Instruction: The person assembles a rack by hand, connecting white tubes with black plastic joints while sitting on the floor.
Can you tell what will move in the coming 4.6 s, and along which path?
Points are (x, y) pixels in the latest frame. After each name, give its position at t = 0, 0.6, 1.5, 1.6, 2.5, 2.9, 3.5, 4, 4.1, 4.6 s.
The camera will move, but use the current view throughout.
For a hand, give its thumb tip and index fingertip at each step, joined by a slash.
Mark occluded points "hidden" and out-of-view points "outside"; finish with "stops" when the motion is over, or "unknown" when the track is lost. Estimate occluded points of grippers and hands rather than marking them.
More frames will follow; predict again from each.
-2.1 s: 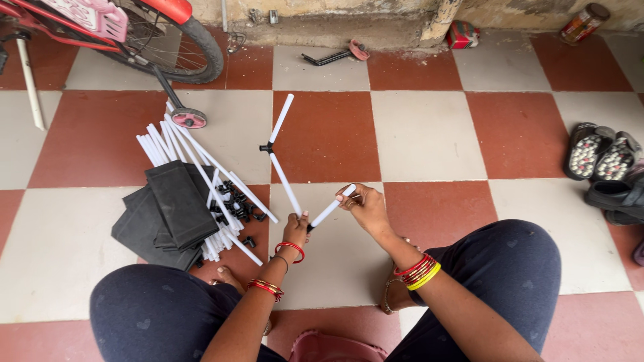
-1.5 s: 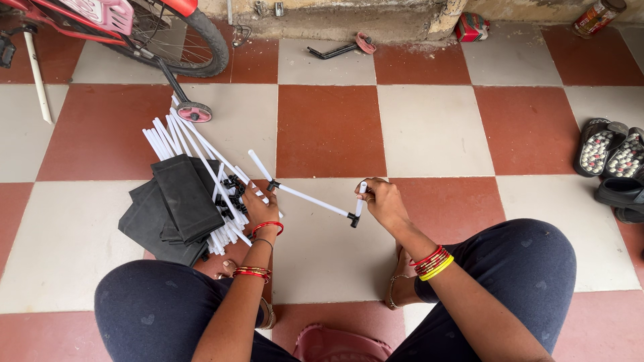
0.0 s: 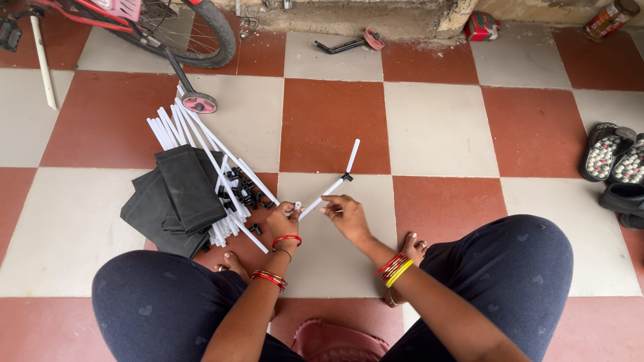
white tube frame with black joints: (322, 197) (325, 189) (316, 184) (316, 181) (311, 173) (315, 174) (319, 182) (328, 186) (325, 187) (322, 190)
black plastic joint: (256, 229) (256, 229) (256, 229) (256, 229) (256, 231) (275, 228) (297, 215) (317, 215) (317, 215) (316, 223)
left hand: (300, 208)/(297, 208) (303, 218)/(301, 215) (271, 238)/(262, 232) (268, 237)/(259, 231) (260, 231)/(254, 226) (271, 224)/(267, 223) (287, 211)/(292, 216) (310, 210)/(310, 219) (309, 209)/(311, 219) (301, 242)/(309, 220)
right hand: (324, 210)/(323, 199) (302, 215)/(305, 209) (313, 218)/(312, 213) (314, 217)/(314, 212) (314, 215)/(314, 206) (314, 214)/(314, 207) (317, 225)/(319, 204) (322, 217)/(313, 208) (325, 217)/(316, 210) (327, 219)/(318, 215)

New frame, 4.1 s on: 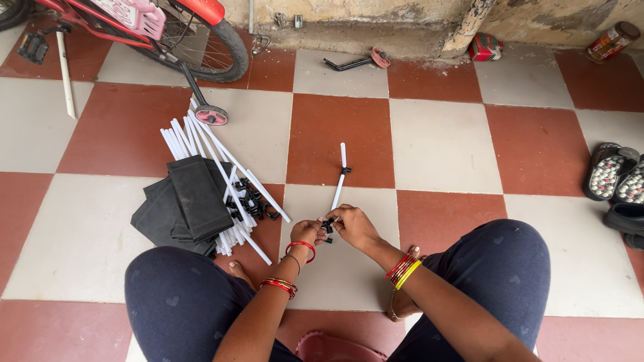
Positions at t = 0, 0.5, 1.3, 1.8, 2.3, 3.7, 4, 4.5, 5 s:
black plastic joint: (328, 223) (327, 231) (326, 229) (329, 232) (330, 233) (334, 234) (335, 233) (332, 237) (331, 238)
left hand: (320, 217)/(321, 227) (311, 249)/(319, 228) (318, 258)/(328, 230) (321, 259)/(333, 233) stops
right hand: (337, 225)/(329, 218) (338, 227)/(330, 222) (333, 228)/(333, 224) (334, 231)/(337, 229) (335, 234)/(340, 232) (337, 235)/(345, 229) (334, 236)/(345, 231) (335, 233)/(345, 233) (337, 239)/(342, 230)

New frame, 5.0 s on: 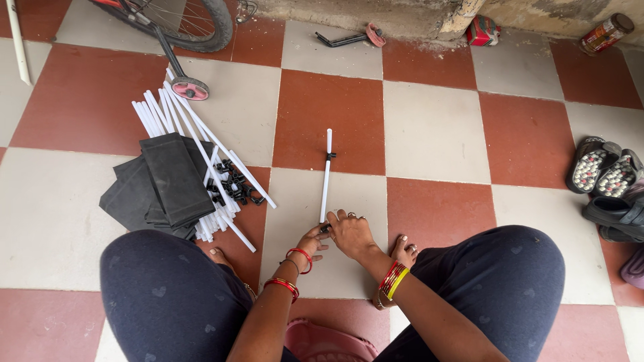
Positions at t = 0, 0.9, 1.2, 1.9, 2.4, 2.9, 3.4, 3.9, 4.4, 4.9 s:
white tube frame with black joints: (325, 191) (325, 189) (323, 190) (327, 191) (325, 190) (326, 191) (325, 191) (325, 191) (348, 197) (358, 204)
black plastic joint: (325, 228) (326, 223) (326, 225) (329, 231) (330, 228) (336, 220) (333, 222) stops
right hand: (332, 230)/(338, 221) (335, 229)/(341, 225) (334, 232)/(343, 225) (330, 224)/(345, 232) (339, 229)/(344, 225) (334, 224)/(346, 229) (340, 235)/(346, 229) (336, 231)/(344, 219) (335, 226)/(347, 231) (333, 228)/(344, 223)

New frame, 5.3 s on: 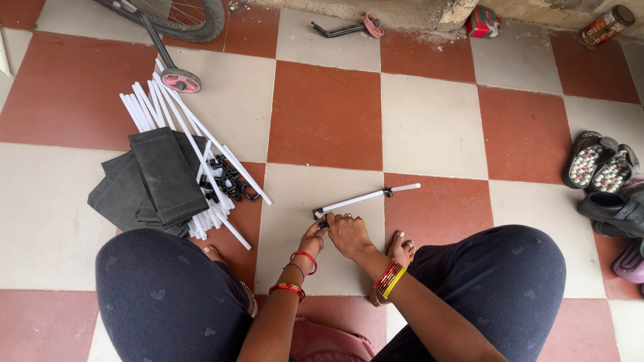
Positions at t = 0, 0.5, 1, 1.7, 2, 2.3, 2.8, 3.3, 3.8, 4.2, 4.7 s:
white tube frame with black joints: (353, 200) (353, 201) (347, 205) (325, 218) (325, 213) (322, 212) (318, 208) (311, 201) (307, 195) (305, 193) (303, 191)
black plastic joint: (324, 223) (330, 217) (312, 217) (282, 224) (283, 220) (277, 219) (276, 216) (272, 211) stops
left hand: (321, 248)/(325, 217) (322, 246)/(324, 216) (321, 228)/(309, 216) (293, 222)/(284, 226) (293, 225)/(281, 219) (285, 222)/(275, 218) (262, 219)/(262, 209) (236, 210)/(237, 207) (236, 195)/(234, 193) (261, 190)/(260, 184) (263, 201)/(269, 201)
right hand: (334, 232)/(337, 221) (325, 220)/(336, 229) (336, 221)/(337, 215) (372, 207)/(372, 193) (379, 199)/(374, 196) (378, 195)/(375, 190) (373, 194)/(372, 189) (367, 189)/(367, 183) (365, 183)/(366, 177) (363, 181)/(364, 175) (361, 180)/(362, 173)

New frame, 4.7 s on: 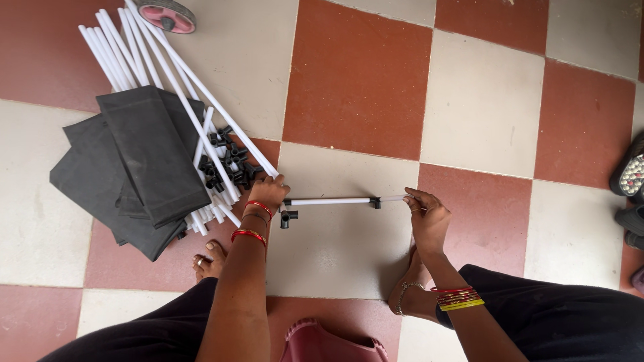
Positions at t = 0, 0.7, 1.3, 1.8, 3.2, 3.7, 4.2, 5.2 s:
white tube frame with black joints: (330, 201) (331, 203) (338, 215) (341, 219) (331, 215) (333, 215) (328, 212) (333, 212)
black plastic joint: (288, 217) (284, 217) (285, 221) (288, 223) (283, 205) (284, 206) (281, 204) (279, 202)
white tube: (252, 148) (243, 139) (243, 158) (309, 154) (347, 186) (347, 189) (341, 195) (333, 194)
left hand: (276, 193)/(282, 193) (271, 185)/(279, 173) (245, 182)/(241, 180) (269, 201)/(264, 202) (287, 213)/(279, 203) (286, 212)/(285, 204) (286, 207)/(289, 201) (284, 206)/(286, 201)
right hand: (406, 198)/(409, 189) (403, 199)/(405, 190) (405, 206)/(405, 199) (404, 209)/(404, 199) (381, 195)/(387, 194) (380, 198)/(385, 197) (375, 204)/(376, 206) (396, 206)/(393, 203)

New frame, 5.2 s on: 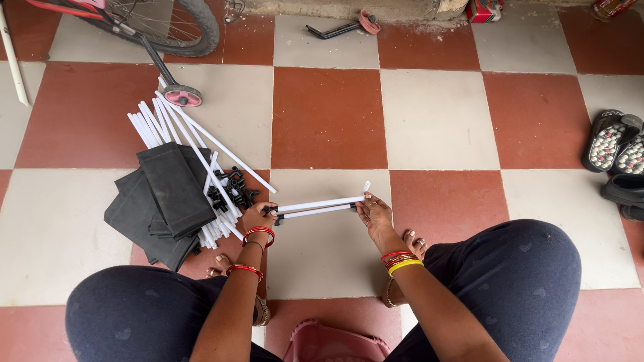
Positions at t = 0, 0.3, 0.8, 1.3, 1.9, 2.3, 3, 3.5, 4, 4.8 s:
white tube frame with black joints: (316, 211) (317, 210) (316, 211) (316, 211) (318, 215) (330, 213) (318, 215) (314, 202) (314, 198) (322, 212)
black plastic joint: (270, 209) (268, 210) (269, 210) (270, 212) (277, 214) (282, 214) (271, 219) (269, 210) (270, 207) (276, 214)
white tube: (321, 204) (320, 204) (319, 204) (320, 206) (329, 201) (337, 201) (324, 205) (321, 195) (322, 193) (329, 200)
black plastic joint: hidden hidden hidden hidden (259, 207) (259, 207) (259, 207) (259, 207) (261, 210) (279, 199)
left hand: (274, 211)/(275, 207) (273, 211)/(274, 207) (273, 212)/(275, 207) (273, 213)/(276, 208) (282, 214)/(283, 208) (289, 218)/(285, 205) (261, 225)/(262, 222) (253, 211)/(251, 204) (258, 212)/(254, 206) (271, 203)/(271, 201)
right hand: (367, 197)/(365, 195) (364, 196)/(363, 200) (361, 195)/(363, 204) (362, 193)/(366, 205) (335, 205)/(330, 207) (281, 218)/(287, 209) (274, 212)/(275, 210) (274, 204)/(274, 203) (273, 205)/(274, 203) (278, 209)/(277, 207)

